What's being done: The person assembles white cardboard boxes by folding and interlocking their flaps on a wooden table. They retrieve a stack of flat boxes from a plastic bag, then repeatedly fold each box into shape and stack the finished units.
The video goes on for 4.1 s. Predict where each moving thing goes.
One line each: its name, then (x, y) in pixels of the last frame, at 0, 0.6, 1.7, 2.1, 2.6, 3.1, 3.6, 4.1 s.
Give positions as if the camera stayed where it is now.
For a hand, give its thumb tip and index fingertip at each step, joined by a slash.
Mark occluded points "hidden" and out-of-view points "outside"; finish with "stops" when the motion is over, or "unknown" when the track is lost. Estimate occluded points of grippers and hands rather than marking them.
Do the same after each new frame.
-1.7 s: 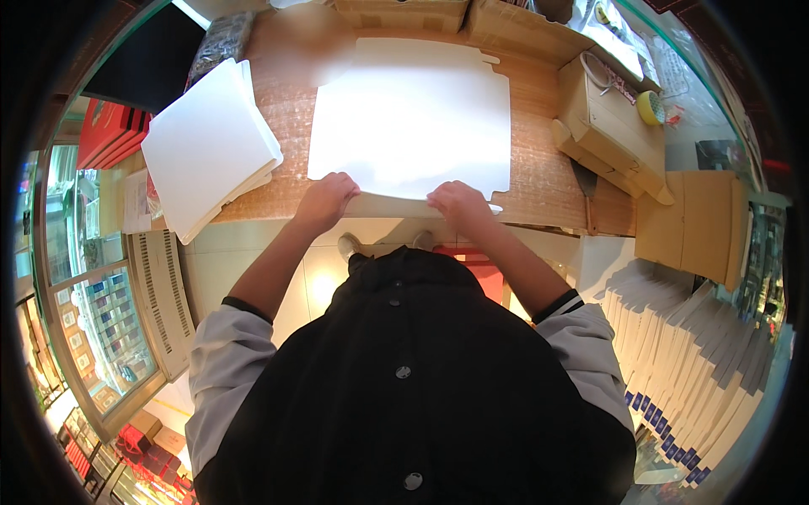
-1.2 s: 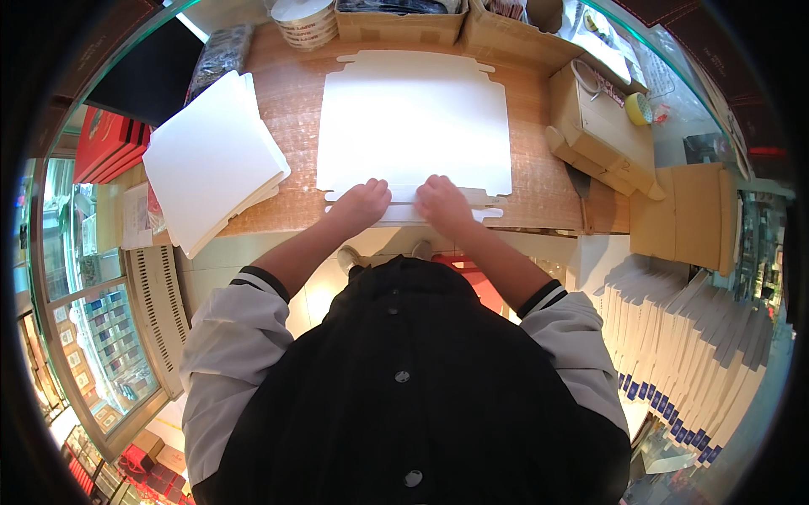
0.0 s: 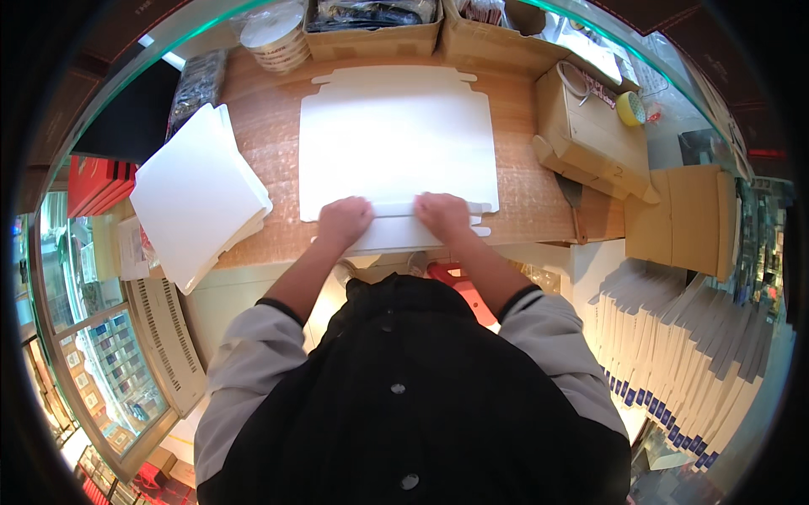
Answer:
white cardboard box blank with flaps: (398, 143) (403, 142) (402, 154) (401, 154) (405, 147) (409, 143) (409, 143) (424, 158)
left hand: (370, 205)/(362, 213) (385, 219)/(388, 202) (375, 240)/(369, 234) (370, 240)/(370, 234) (361, 222)/(345, 218) (367, 199)/(357, 191) (367, 206)/(359, 213) (390, 223)/(400, 216)
right hand: (419, 198)/(427, 206) (512, 161)/(509, 171) (434, 246)/(435, 229) (419, 234)/(424, 229) (434, 222)/(442, 220) (423, 212)/(435, 208) (446, 207)/(454, 217) (530, 179)/(522, 179)

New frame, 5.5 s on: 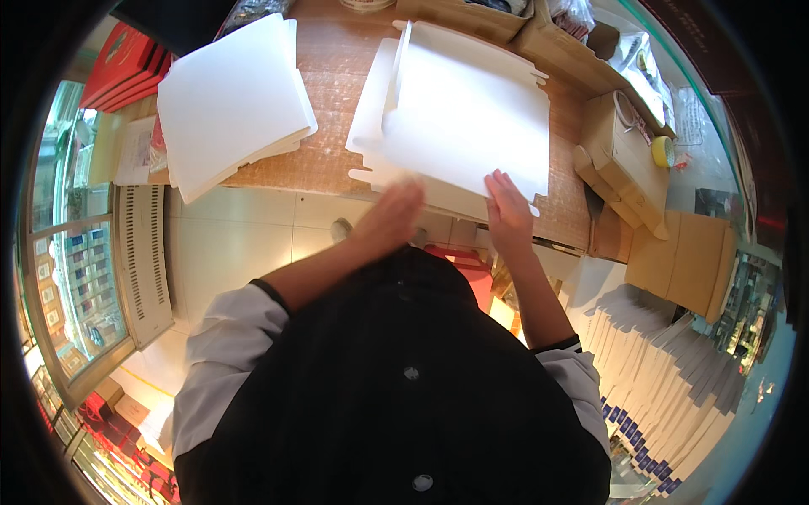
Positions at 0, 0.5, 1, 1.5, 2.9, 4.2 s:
white cardboard box blank with flaps: (465, 120) (466, 131) (469, 98) (477, 111) (466, 115) (464, 105)
left hand: (410, 227)/(423, 200) (407, 193)/(414, 182) (429, 126)/(434, 115) (417, 170)/(421, 162) (404, 172)/(405, 169) (422, 153)/(412, 155)
right hand: (493, 196)/(490, 178) (526, 178)/(523, 162) (558, 141)/(556, 128) (530, 164)/(526, 146) (443, 185)/(449, 182) (434, 155)/(441, 161)

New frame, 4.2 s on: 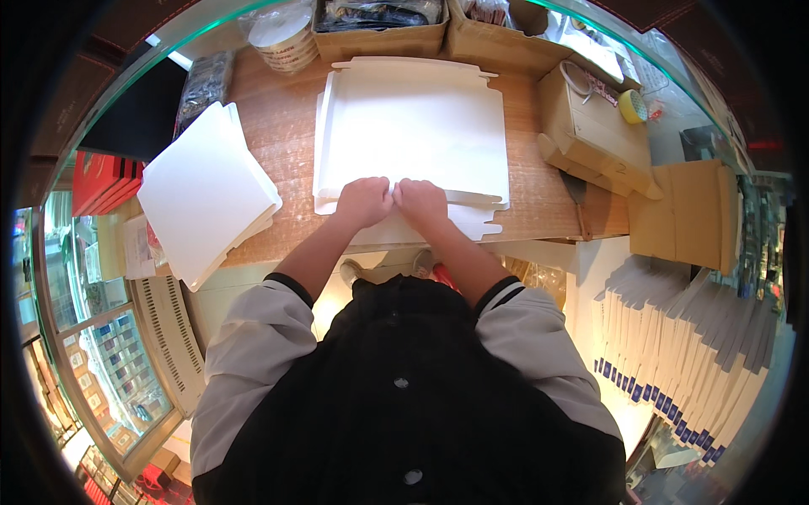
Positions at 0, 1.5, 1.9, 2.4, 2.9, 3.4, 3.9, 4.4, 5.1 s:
white cardboard box blank with flaps: (413, 134) (409, 167) (418, 167) (417, 154) (414, 151) (413, 147) (416, 143) (420, 146) (412, 157)
left hand: (387, 194)/(379, 197) (399, 269)/(402, 240) (376, 255)/(383, 241) (388, 228)/(387, 225) (393, 229)/(387, 225) (389, 214)/(383, 210) (384, 203)/(374, 210) (417, 222)/(418, 206) (393, 226)/(395, 214)
right hand: (399, 191)/(408, 195) (457, 243)/(453, 236) (441, 263)/(444, 261) (440, 212)/(444, 207) (427, 228)/(429, 224) (451, 202)/(461, 195) (453, 201)/(460, 206) (498, 222)/(499, 212) (486, 217)/(482, 217)

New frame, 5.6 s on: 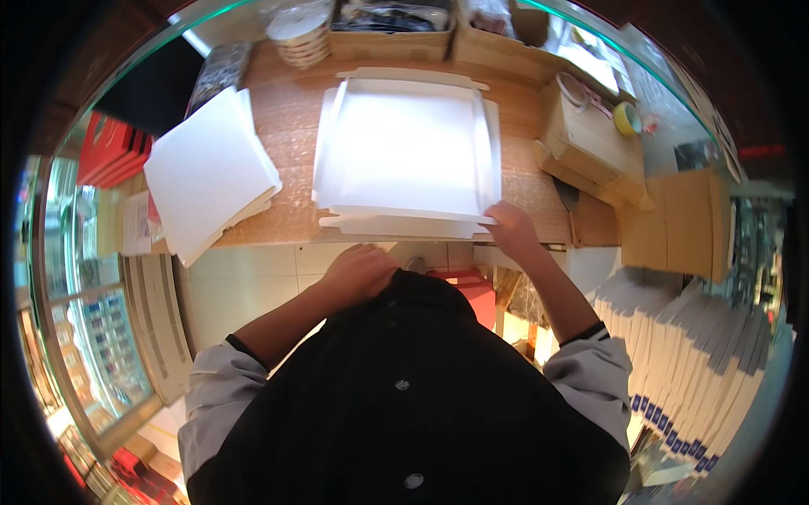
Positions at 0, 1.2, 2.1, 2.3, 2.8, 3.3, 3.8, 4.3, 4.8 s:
white cardboard box blank with flaps: (407, 148) (397, 158) (403, 158) (400, 159) (428, 164) (406, 155) (400, 156) (428, 178) (408, 165)
left hand: (382, 266)/(389, 257) (329, 231)/(329, 229) (350, 231)/(342, 227) (363, 239)/(351, 233) (373, 250)/(383, 238) (352, 224)/(354, 219) (364, 234)/(371, 235) (311, 176)/(308, 168) (340, 197)/(328, 201)
right hand: (489, 224)/(487, 219) (471, 228)/(470, 224) (456, 228)/(458, 223) (447, 229)/(449, 224) (427, 242)/(428, 239) (437, 245)/(434, 239) (413, 263)/(412, 251) (503, 168)/(512, 152) (471, 206)/(487, 184)

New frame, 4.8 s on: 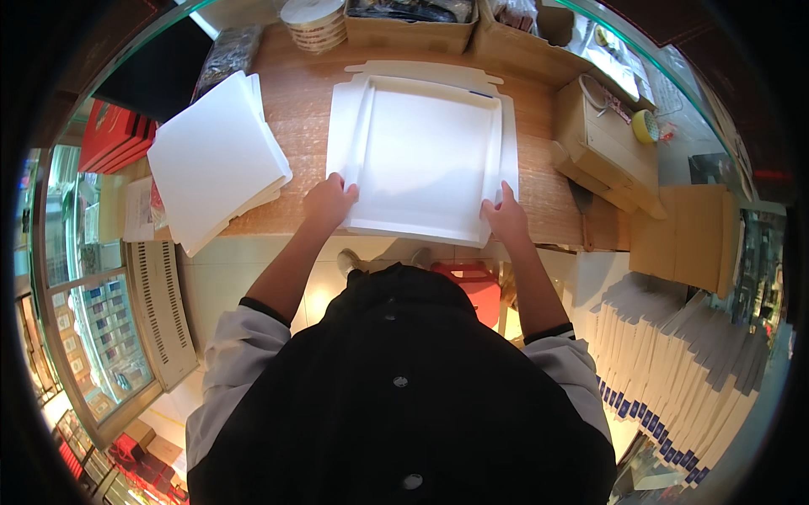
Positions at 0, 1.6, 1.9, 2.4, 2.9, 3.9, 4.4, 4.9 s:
white cardboard box blank with flaps: (423, 158) (430, 163) (424, 151) (421, 161) (417, 157) (434, 162) (444, 161) (453, 159)
left hand: (353, 187)/(339, 190) (340, 214)/(347, 209) (334, 194)/(338, 193) (336, 218)/(338, 210) (350, 217)/(352, 211) (403, 240)/(389, 236) (397, 235)/(402, 229) (402, 235)/(401, 226)
right hand: (486, 202)/(502, 181) (527, 214)/(521, 207) (508, 219)/(504, 212) (480, 236)/(478, 229) (482, 228)/(472, 225) (446, 233)/(447, 230) (454, 230)/(456, 226) (442, 227)/(444, 224)

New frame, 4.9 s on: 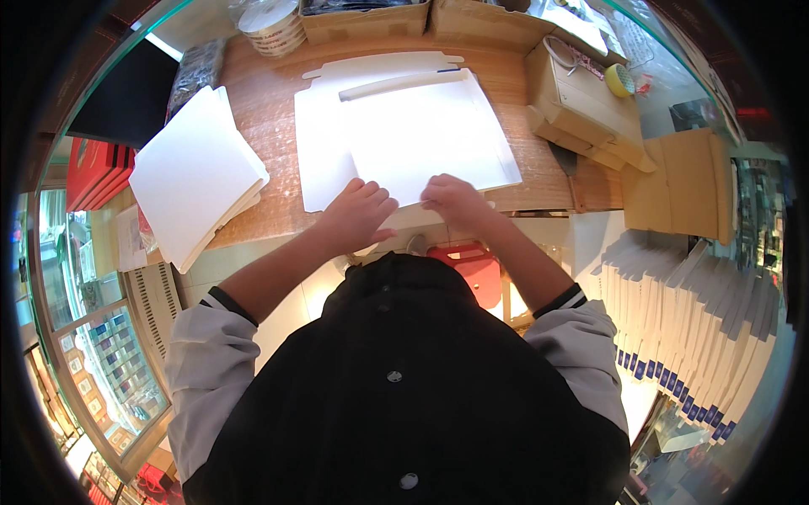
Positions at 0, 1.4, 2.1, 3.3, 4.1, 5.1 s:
white cardboard box blank with flaps: (426, 136) (377, 132) (370, 143) (383, 134) (416, 146) hidden
white cardboard cover sheet: (193, 174) (193, 174) (151, 185) (383, 131) (412, 140) hidden
left hand: (386, 220)/(383, 211) (372, 204)/(378, 193) (178, 186)/(167, 156) (301, 174)/(291, 170) (331, 207)/(334, 181) (397, 221)/(415, 208)
right hand: (426, 207)/(427, 203) (424, 223)/(423, 213) (439, 212)/(437, 207) (449, 171)/(457, 168) (481, 209)/(495, 201) unknown

